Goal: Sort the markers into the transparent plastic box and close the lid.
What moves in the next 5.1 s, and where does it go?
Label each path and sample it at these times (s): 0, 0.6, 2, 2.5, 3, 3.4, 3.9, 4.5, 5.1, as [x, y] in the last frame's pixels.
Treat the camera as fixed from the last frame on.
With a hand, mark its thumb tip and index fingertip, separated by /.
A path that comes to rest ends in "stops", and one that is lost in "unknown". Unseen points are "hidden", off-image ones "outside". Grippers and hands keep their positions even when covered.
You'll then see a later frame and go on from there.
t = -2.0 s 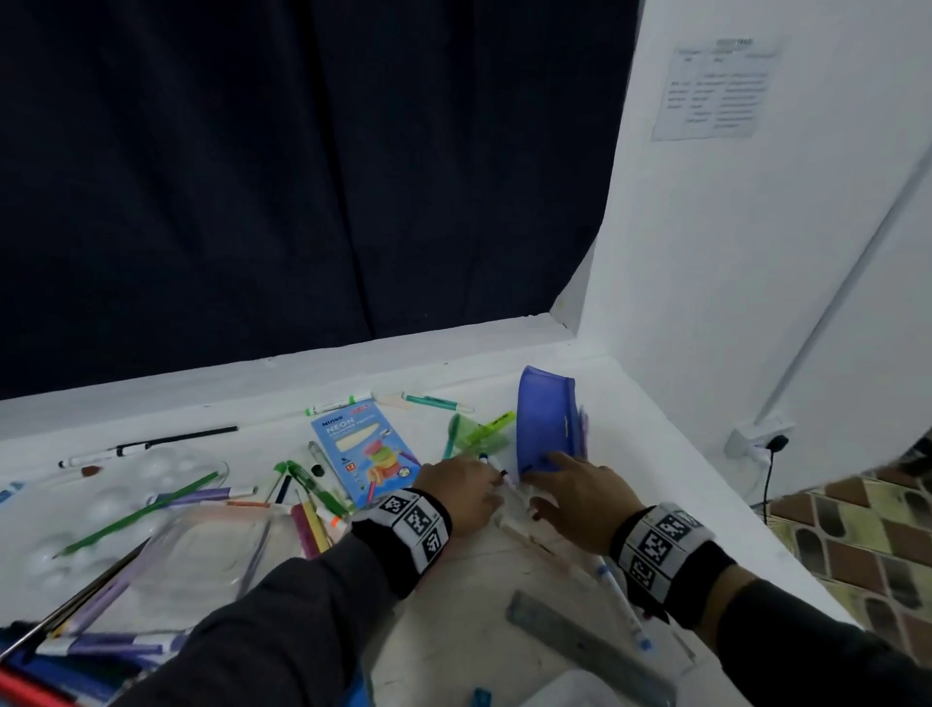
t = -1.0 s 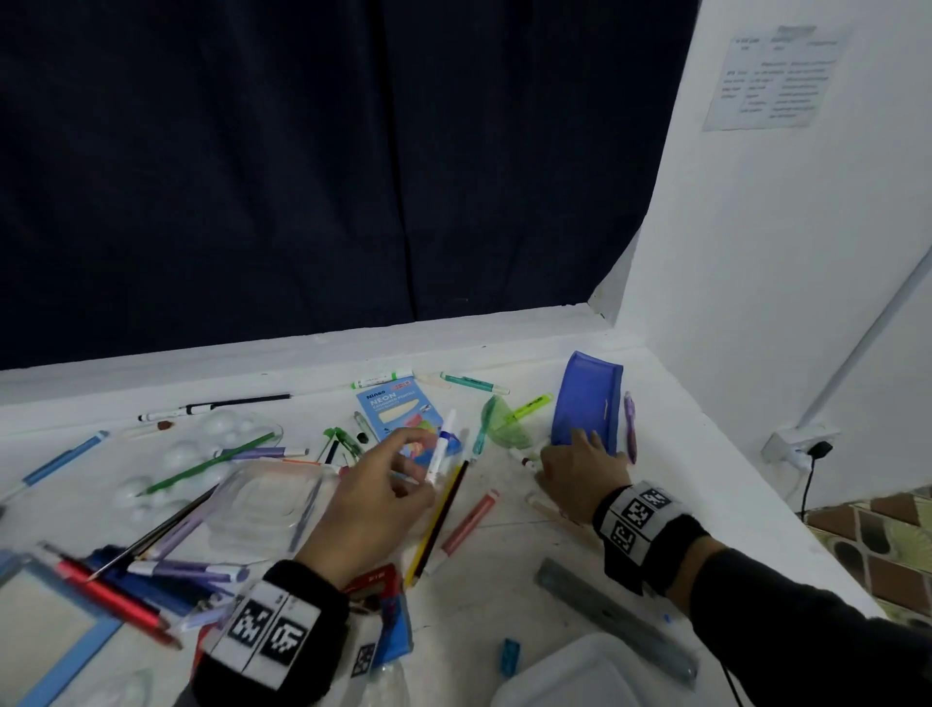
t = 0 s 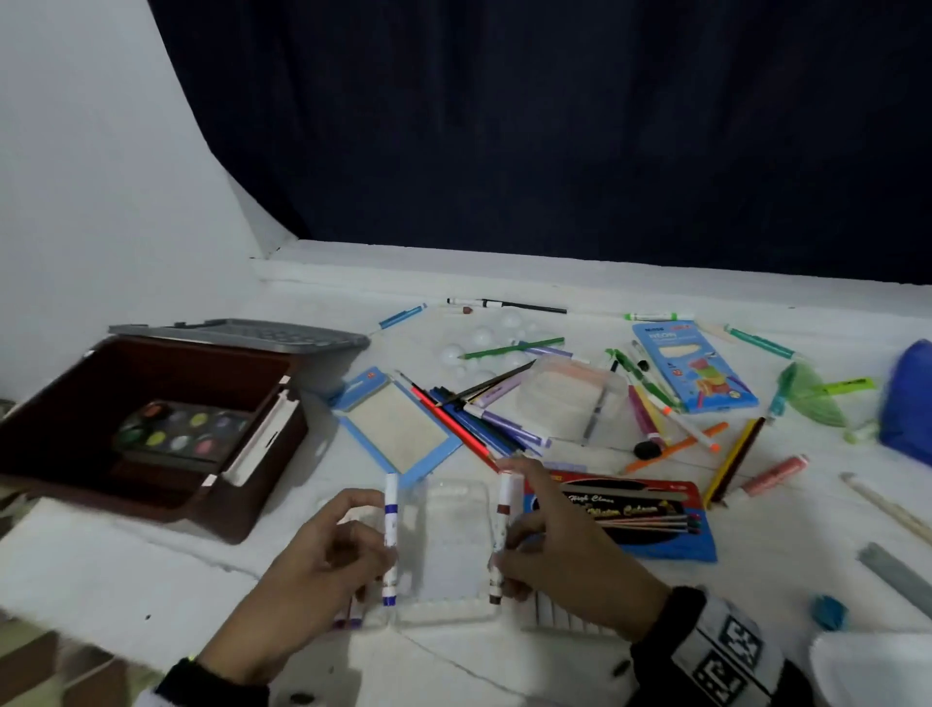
white marker with indigo band: [390, 538] [361, 566] [366, 569] [366, 569] [373, 590] stops
white marker with brown band: [501, 536] [409, 562] [406, 570] [407, 570] hidden hidden hidden hidden [407, 569]
white marker with light blue band: outside outside outside outside outside outside outside outside [755, 517]
white marker with red band: outside outside outside outside outside outside outside outside [860, 535]
left hand: [405, 554]/[400, 510] [385, 580]/[393, 506] [375, 612]/[384, 515] [379, 606]/[387, 520] [573, 518]/[541, 522] [931, 584]/[882, 561] outside outside [771, 546]/[764, 529]
right hand: [493, 561]/[488, 463] [398, 565]/[404, 500] [376, 600]/[394, 530] [379, 599]/[395, 535] [616, 488]/[624, 483] outside outside outside [856, 552]/[845, 462]

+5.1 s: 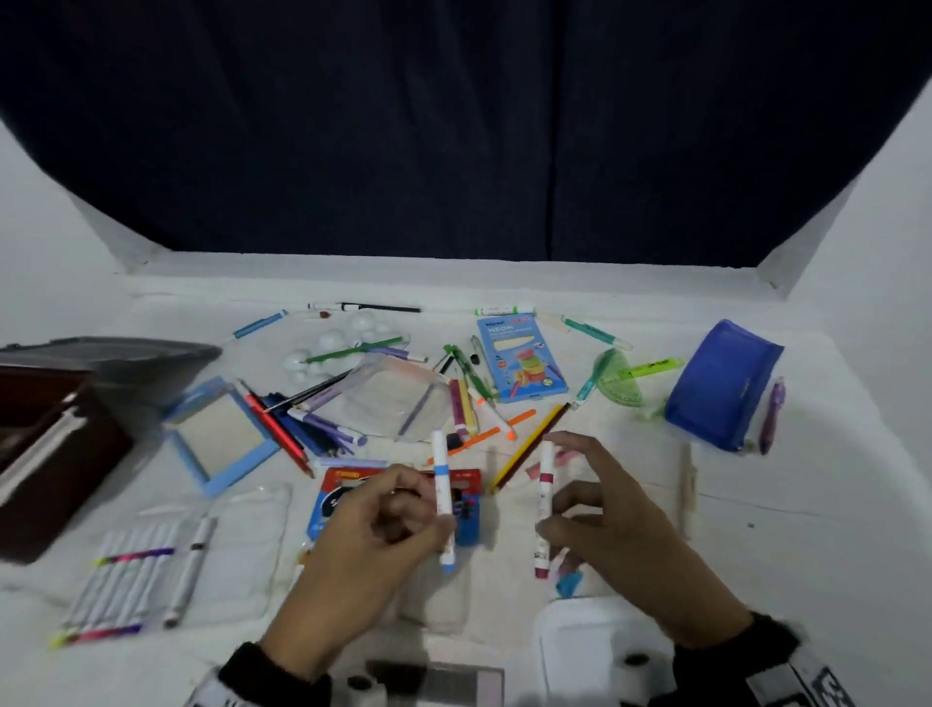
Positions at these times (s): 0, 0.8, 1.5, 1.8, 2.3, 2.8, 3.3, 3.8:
white marker with light blue band: [443, 500] [158, 562] [176, 572] [180, 571] [191, 570] stops
white marker with red band: [545, 509] [187, 538] [188, 569] [196, 567] [207, 568] stops
transparent plastic box: [390, 398] [390, 398] [390, 398] [390, 398] [390, 398] [390, 398] [382, 400] [362, 397]
left hand: [451, 526]/[441, 510] [186, 578]/[194, 505] [180, 592]/[209, 515] [181, 595]/[210, 517] [185, 600]/[211, 530] [187, 585]/[212, 522] [201, 563]/[222, 508] [250, 501]/[274, 487]
right hand: [540, 524]/[536, 442] [205, 547]/[211, 482] [190, 582]/[215, 513] [183, 578]/[212, 526] [187, 565]/[218, 536] [326, 414]/[340, 385] [382, 433]/[398, 378] [351, 422]/[378, 393]

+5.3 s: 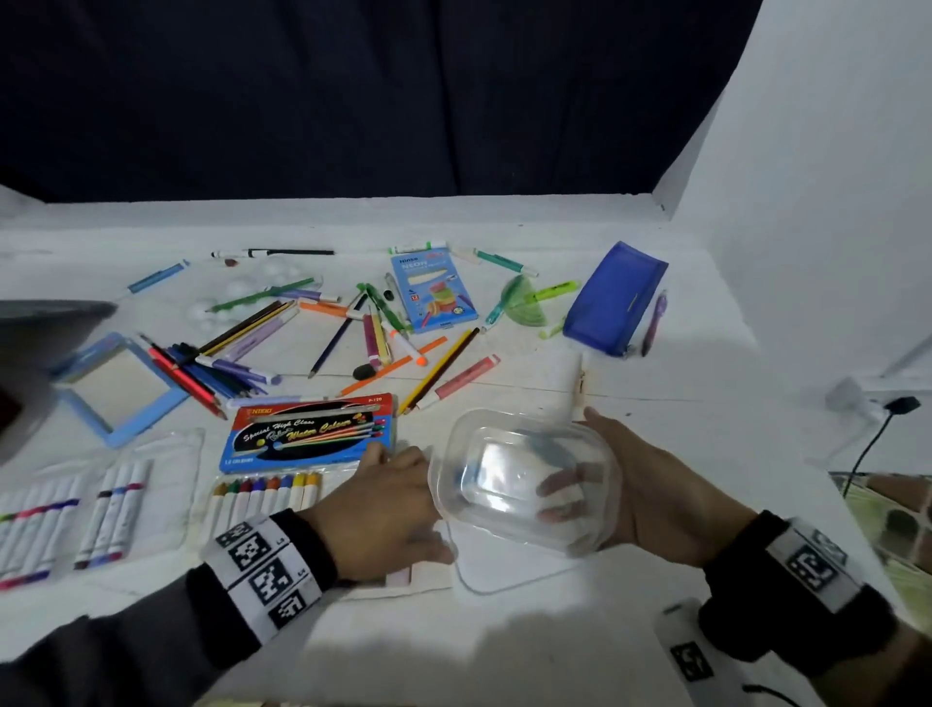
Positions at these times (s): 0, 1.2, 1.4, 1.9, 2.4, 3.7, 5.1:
transparent plastic box: [524, 481] [479, 489] stops
coral pink highlighter: [462, 379] [462, 379] [462, 379] [481, 366] [488, 325] [483, 479] hidden
pale peach highlighter: [581, 386] [581, 386] [581, 386] [575, 375] [568, 362] [487, 466] hidden
left hand: [461, 557]/[459, 517] [421, 455]/[442, 432] [417, 447]/[446, 429] [488, 365]/[490, 367] [480, 338]/[504, 321] [463, 471]/[472, 458] [369, 349]/[371, 338]
right hand: [592, 411]/[542, 435] [539, 457]/[528, 440] [536, 451]/[533, 432] [607, 390]/[569, 379] [595, 367]/[587, 365] [502, 454]/[496, 457] [405, 344]/[391, 357]

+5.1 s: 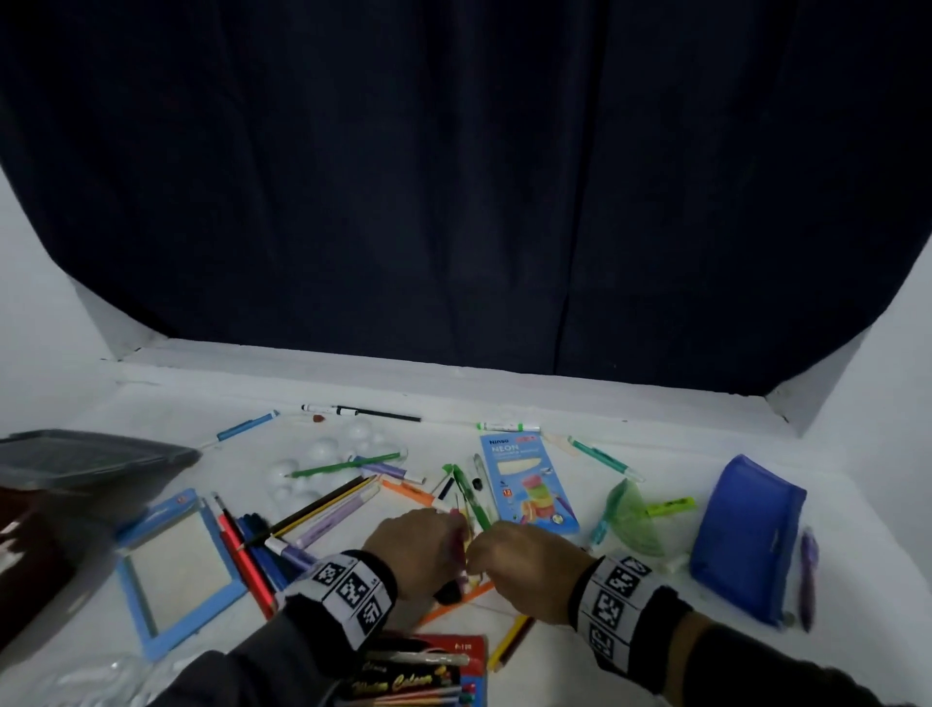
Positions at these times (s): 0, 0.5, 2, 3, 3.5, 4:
magenta highlighter: [460, 554] [454, 532] outside outside outside outside
pastel yellow highlighter: [469, 528] hidden outside outside stops
left hand: [459, 564]/[460, 545] [446, 558]/[444, 556] outside outside outside [652, 528]/[654, 508]
right hand: [504, 568]/[483, 578] [504, 568]/[504, 586] outside outside outside [716, 567]/[693, 555]

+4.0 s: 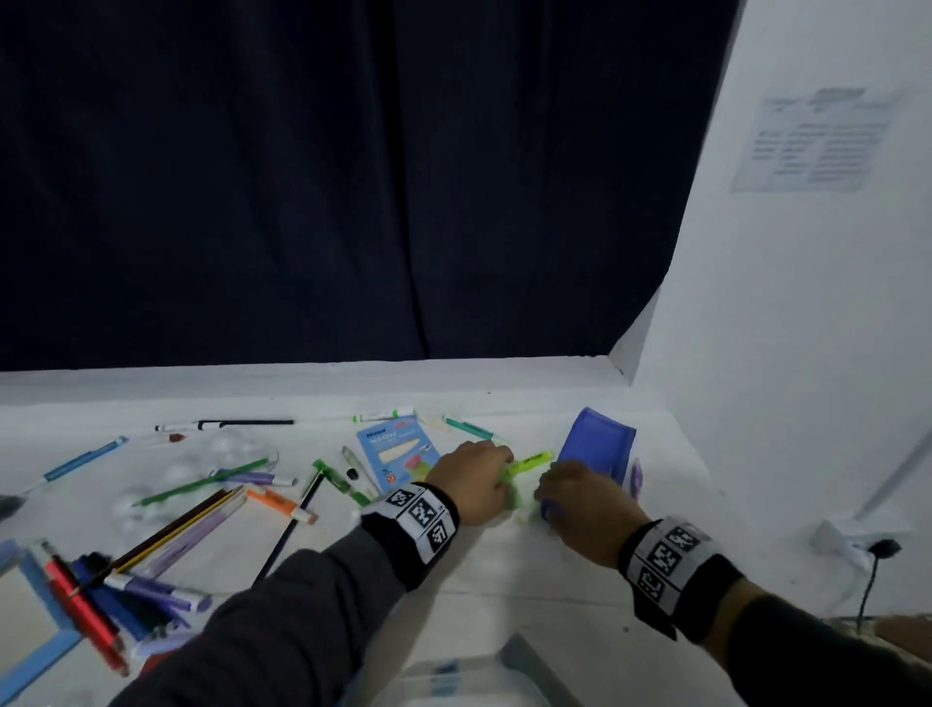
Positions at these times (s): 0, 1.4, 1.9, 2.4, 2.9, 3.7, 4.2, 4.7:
neon yellow highlighter: [529, 464] [319, 649] outside outside outside outside stops
pale green highlighter: [536, 513] [462, 682] outside outside outside outside stops
left hand: [502, 483]/[508, 465] [313, 686]/[348, 652] outside outside outside [230, 678]/[218, 697] [148, 533]/[163, 530] [244, 479]/[269, 477]
right hand: [551, 505]/[537, 500] [481, 700]/[446, 670] outside [505, 701]/outside outside [355, 664]/[350, 657] [251, 540]/[262, 530] [295, 512]/[291, 507]

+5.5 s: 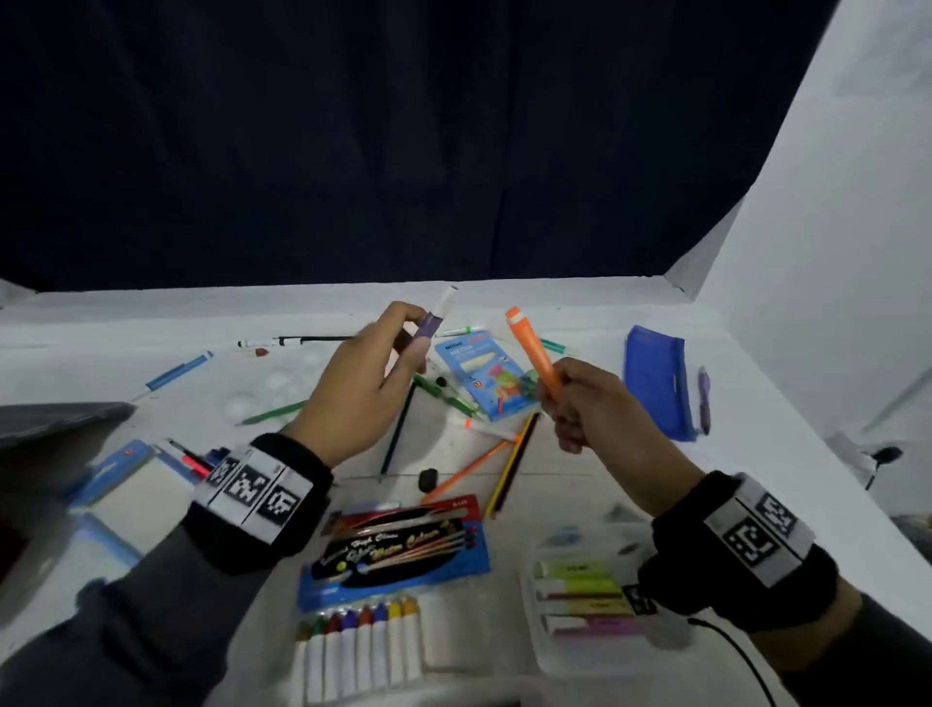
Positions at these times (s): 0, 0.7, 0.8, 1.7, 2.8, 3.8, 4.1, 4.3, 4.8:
purple highlighter: [433, 318] [521, 563] [515, 553] [639, 625] [610, 622] stops
orange highlighter: [534, 351] [594, 601] stops
violet highlighter with white cap: [302, 478] [302, 478] [302, 478] [302, 478] [302, 478] [302, 478] [313, 481] [309, 459] [361, 432]
pastel lilac highlighter: [309, 434] [309, 434] [309, 434] [309, 434] [309, 434] [309, 434] [316, 451] [324, 424] [495, 395]
left hand: [428, 340]/[434, 330] [524, 582]/[527, 546] [529, 573]/[521, 548] [657, 633]/[655, 609] [555, 555]/[531, 574] [245, 488]/[258, 456] [263, 478]/[269, 471] [269, 454]/[271, 449] [333, 395]/[347, 409]
right hand: [557, 398]/[541, 402] [637, 600]/[624, 605] [632, 612]/[621, 611] [662, 599]/[635, 564] [590, 546]/[586, 544] [314, 455]/[290, 445] [335, 444]/[321, 440] [349, 432]/[325, 417] [463, 406]/[465, 397]

